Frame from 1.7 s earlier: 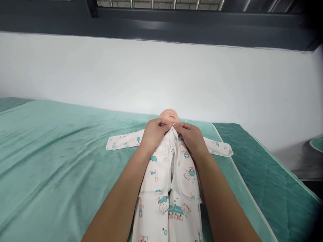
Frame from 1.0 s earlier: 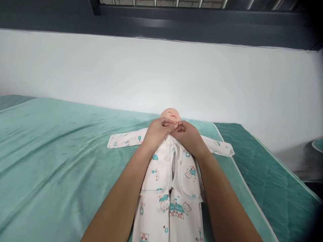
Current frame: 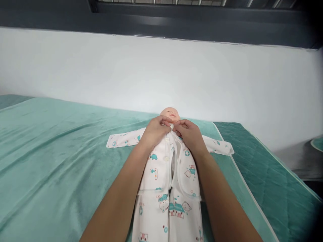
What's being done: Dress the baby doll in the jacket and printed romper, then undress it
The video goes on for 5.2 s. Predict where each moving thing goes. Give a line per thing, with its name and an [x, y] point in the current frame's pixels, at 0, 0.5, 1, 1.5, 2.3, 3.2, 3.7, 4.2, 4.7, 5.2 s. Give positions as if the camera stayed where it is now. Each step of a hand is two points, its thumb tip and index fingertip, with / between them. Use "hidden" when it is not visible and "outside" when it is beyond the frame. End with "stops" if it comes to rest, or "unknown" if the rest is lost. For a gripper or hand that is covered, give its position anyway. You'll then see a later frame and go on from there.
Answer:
left hand: [171, 129]/[172, 122] [171, 123]/[174, 122] [172, 123]/[174, 123] [167, 123]/[171, 120] [170, 139]/[170, 141] [174, 140]/[175, 143] [173, 141]/[175, 143] [175, 141]/[175, 142] [176, 143]/[175, 142] [175, 144]/[174, 140]
right hand: [175, 125]/[176, 126] [179, 122]/[179, 123] [177, 124]/[175, 125] [171, 138]/[166, 135] [177, 145]/[178, 146] [176, 149]/[179, 146] [180, 146]/[179, 147] [178, 144]/[175, 143] [173, 149]/[175, 144] [172, 151]/[172, 142]

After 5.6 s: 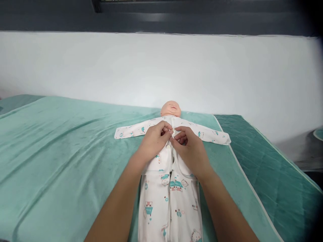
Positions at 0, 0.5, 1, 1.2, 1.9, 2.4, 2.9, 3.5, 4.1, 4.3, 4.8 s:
left hand: [172, 131]/[174, 132] [171, 136]/[170, 139] [175, 147]/[172, 148] [174, 147]/[173, 147] [172, 148]/[169, 147] [173, 147]/[169, 145] [174, 147]/[169, 146] [173, 147]/[171, 146] [177, 148]/[171, 145] [175, 147]/[171, 144] [173, 148]/[174, 144]
right hand: [173, 139]/[174, 131] [174, 151]/[180, 152] [176, 144]/[177, 149] [176, 143]/[176, 148] [171, 150]/[174, 148] [172, 151]/[172, 144] [172, 150]/[173, 145] [173, 148]/[175, 144] [174, 151]/[174, 145] [174, 150]/[174, 144] [175, 146]/[175, 142]

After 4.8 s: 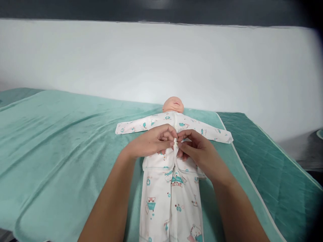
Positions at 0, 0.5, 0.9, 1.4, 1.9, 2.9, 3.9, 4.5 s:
left hand: [176, 144]/[177, 140] [173, 146]/[177, 142] [175, 138]/[173, 144] [176, 141]/[172, 147] [177, 144]/[175, 145] [175, 127]/[179, 126] [173, 127]/[178, 126] [174, 122]/[179, 111]
right hand: [178, 142]/[178, 139] [178, 143]/[177, 139] [178, 141]/[178, 139] [181, 138]/[180, 138] [183, 135]/[183, 137] [188, 135]/[184, 130] [181, 138]/[176, 128] [180, 137]/[181, 124]

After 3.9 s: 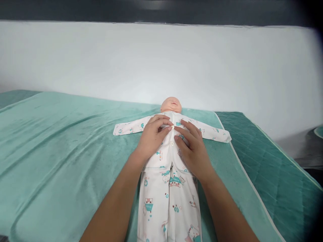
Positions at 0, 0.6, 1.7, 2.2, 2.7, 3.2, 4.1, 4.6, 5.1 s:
white printed baby jacket: [172, 140] [172, 140] [172, 142] [172, 146] [172, 146] [172, 146] [172, 146] [172, 146] [171, 130]
white printed baby pants: [169, 204] [169, 204] [169, 204] [169, 204] [169, 204] [166, 194] [170, 183] stops
left hand: [171, 127]/[176, 126] [171, 122]/[176, 112] [168, 131]/[174, 126] [139, 191]/[145, 175] [134, 236]/[142, 217] outside outside [141, 157]/[140, 150] [156, 137]/[157, 131]
right hand: [179, 138]/[173, 128] [178, 137]/[178, 124] [176, 160]/[175, 139] [204, 205]/[203, 183] outside/[195, 225] outside outside [208, 166]/[206, 164] [191, 134]/[188, 144]

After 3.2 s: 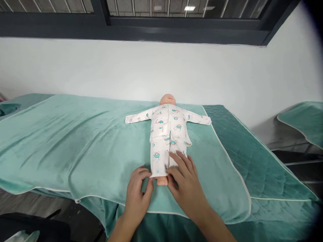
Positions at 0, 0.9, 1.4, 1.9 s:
white printed baby jacket: [169, 122] [169, 122] [169, 122] [168, 113]
left hand: [150, 178]/[152, 176] [169, 177]/[173, 174] [150, 129]/[148, 128] [159, 117]/[158, 116]
right hand: [171, 176]/[169, 178] [190, 180]/[187, 179] [192, 133]/[192, 135] [182, 116]/[180, 125]

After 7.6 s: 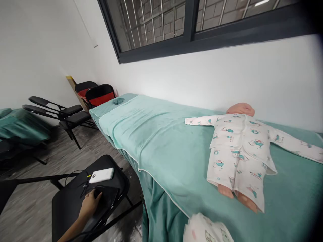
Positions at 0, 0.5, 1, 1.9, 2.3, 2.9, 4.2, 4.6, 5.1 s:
white printed baby jacket: [241, 136] [241, 136] [241, 136] [235, 136] [234, 136] [234, 136] [235, 137] [235, 137] [237, 133]

